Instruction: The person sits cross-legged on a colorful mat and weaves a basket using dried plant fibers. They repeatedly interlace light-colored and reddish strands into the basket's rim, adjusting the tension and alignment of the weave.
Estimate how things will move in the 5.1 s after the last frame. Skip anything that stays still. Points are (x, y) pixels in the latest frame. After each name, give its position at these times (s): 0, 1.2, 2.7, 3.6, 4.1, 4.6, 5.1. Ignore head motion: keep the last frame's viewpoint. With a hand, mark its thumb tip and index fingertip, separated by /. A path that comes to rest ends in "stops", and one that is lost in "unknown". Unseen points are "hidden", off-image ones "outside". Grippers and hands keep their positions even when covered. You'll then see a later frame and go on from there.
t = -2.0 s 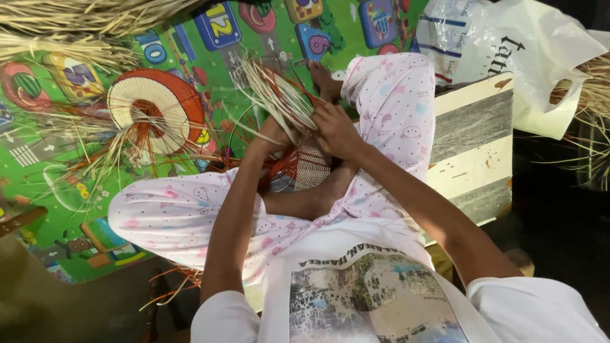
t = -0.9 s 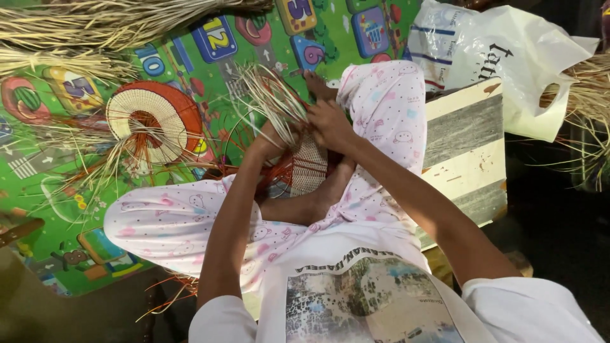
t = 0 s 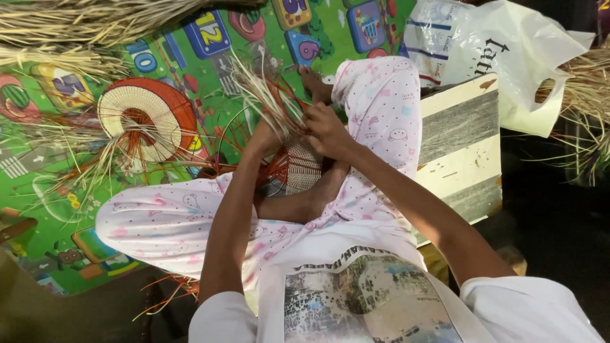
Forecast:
left hand: (305, 127)/(300, 115) (306, 123)/(297, 111) (305, 128)/(302, 120) (308, 127)/(303, 112) (305, 131)/(299, 120) (309, 125)/(305, 116) (316, 118)/(307, 114)
right hand: (305, 131)/(311, 132) (311, 133)/(305, 122) (284, 96)/(290, 94) (307, 124)/(309, 116) (302, 132)/(307, 123) (305, 120)/(309, 115) (291, 100)/(298, 96)

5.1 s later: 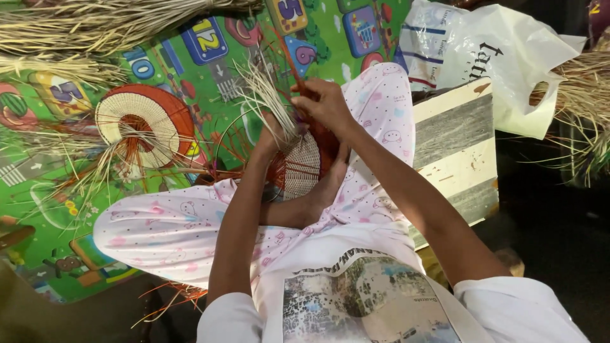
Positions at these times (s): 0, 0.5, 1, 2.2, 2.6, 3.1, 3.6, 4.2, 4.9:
left hand: (314, 124)/(305, 120) (309, 138)/(305, 134) (322, 130)/(309, 118) (313, 113)/(310, 108) (311, 123)/(302, 118) (282, 98)/(277, 106) (226, 82)/(232, 80) (183, 58)/(164, 53) (312, 113)/(308, 116)
right hand: (289, 107)/(296, 103) (305, 109)/(306, 109) (306, 113)/(309, 111) (304, 105)/(303, 102) (312, 108)/(310, 110) (287, 127)/(295, 115) (345, 152)/(350, 146) (439, 208)/(401, 206) (344, 118)/(336, 116)

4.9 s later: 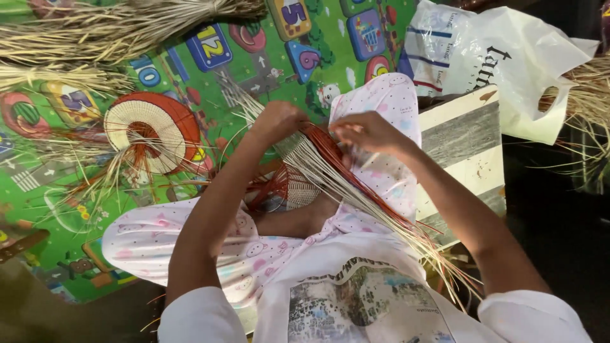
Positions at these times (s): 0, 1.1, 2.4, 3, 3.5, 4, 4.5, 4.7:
left hand: (310, 124)/(305, 126) (311, 129)/(314, 127) (304, 123)/(296, 122) (306, 122)/(292, 125) (314, 129)/(316, 123) (262, 185)/(269, 191) (255, 184)/(259, 193) (257, 183)/(253, 190)
right hand: (340, 131)/(332, 129) (309, 109)/(309, 111) (303, 94)/(306, 102) (304, 93)/(300, 101) (315, 38)/(302, 41) (311, 126)/(310, 127) (284, 208)/(269, 193) (287, 208)/(267, 191)

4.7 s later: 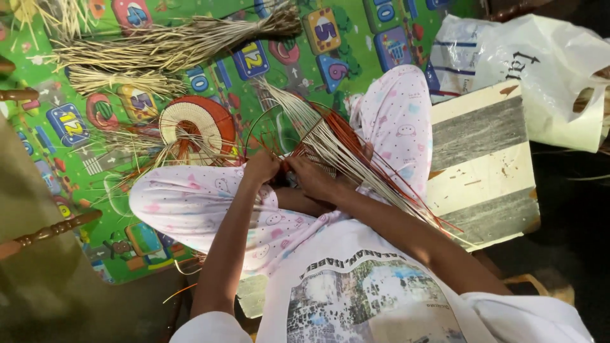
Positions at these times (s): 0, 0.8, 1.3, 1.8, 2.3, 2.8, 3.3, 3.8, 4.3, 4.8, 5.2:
partly woven red and cream basket with loose fibers: (313, 151) (312, 153) (315, 148) (297, 131) (305, 144) (309, 150) (307, 148) (311, 144) (305, 147) (305, 142) (311, 150)
left hand: (276, 157)/(273, 166) (272, 165)/(273, 172) (179, 184)/(185, 186) (201, 210)/(206, 216) (301, 140)/(301, 136) (298, 140)/(299, 138) (300, 142)/(300, 139) (300, 138)/(301, 137) (295, 145)/(299, 135) (303, 142)/(300, 137) (299, 141)/(298, 140)
right hand: (300, 177)/(283, 156) (293, 175)/(279, 167) (292, 170)/(278, 166) (294, 149)/(281, 136) (319, 137)/(306, 118) (294, 133)/(305, 120) (270, 114)/(279, 109) (301, 149)/(296, 143) (301, 128)/(300, 130) (291, 139)/(296, 135) (292, 127)/(296, 121)

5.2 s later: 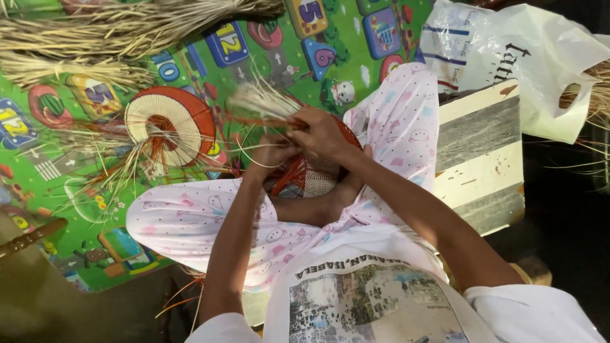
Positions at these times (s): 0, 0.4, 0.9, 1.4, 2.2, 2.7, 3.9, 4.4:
left hand: (300, 150)/(298, 149) (302, 156)/(299, 148) (308, 144)/(303, 136) (307, 150)/(306, 135) (300, 155)/(295, 142) (312, 140)/(306, 123) (322, 145)/(316, 128) (321, 140)/(314, 123)
right hand: (295, 139)/(298, 133) (308, 139)/(310, 137) (295, 134)/(300, 130) (312, 134)/(309, 127) (312, 146)/(315, 141) (318, 136)/(324, 137) (317, 122)/(323, 117) (323, 134)/(323, 127)

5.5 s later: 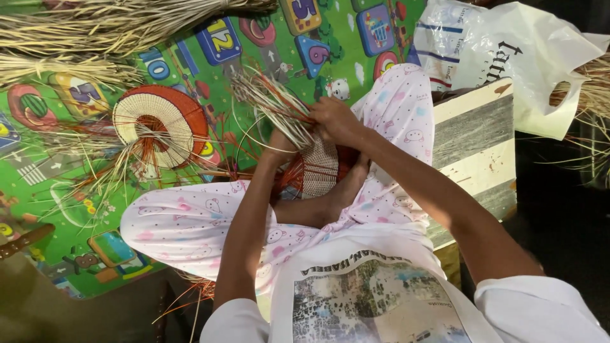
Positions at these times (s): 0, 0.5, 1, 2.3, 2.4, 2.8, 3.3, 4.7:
left hand: (320, 141)/(311, 123) (325, 139)/(315, 121) (326, 136)/(315, 120) (328, 134)/(315, 117) (326, 130)/(317, 116) (327, 128)/(319, 117) (329, 136)/(317, 119) (316, 121)/(316, 119)
right hand: (313, 126)/(314, 122) (317, 121)/(318, 117) (314, 117)/(316, 114) (317, 116)/(321, 111) (323, 127)/(323, 123) (307, 110)/(314, 104) (320, 116)/(320, 112) (329, 127)/(330, 123)

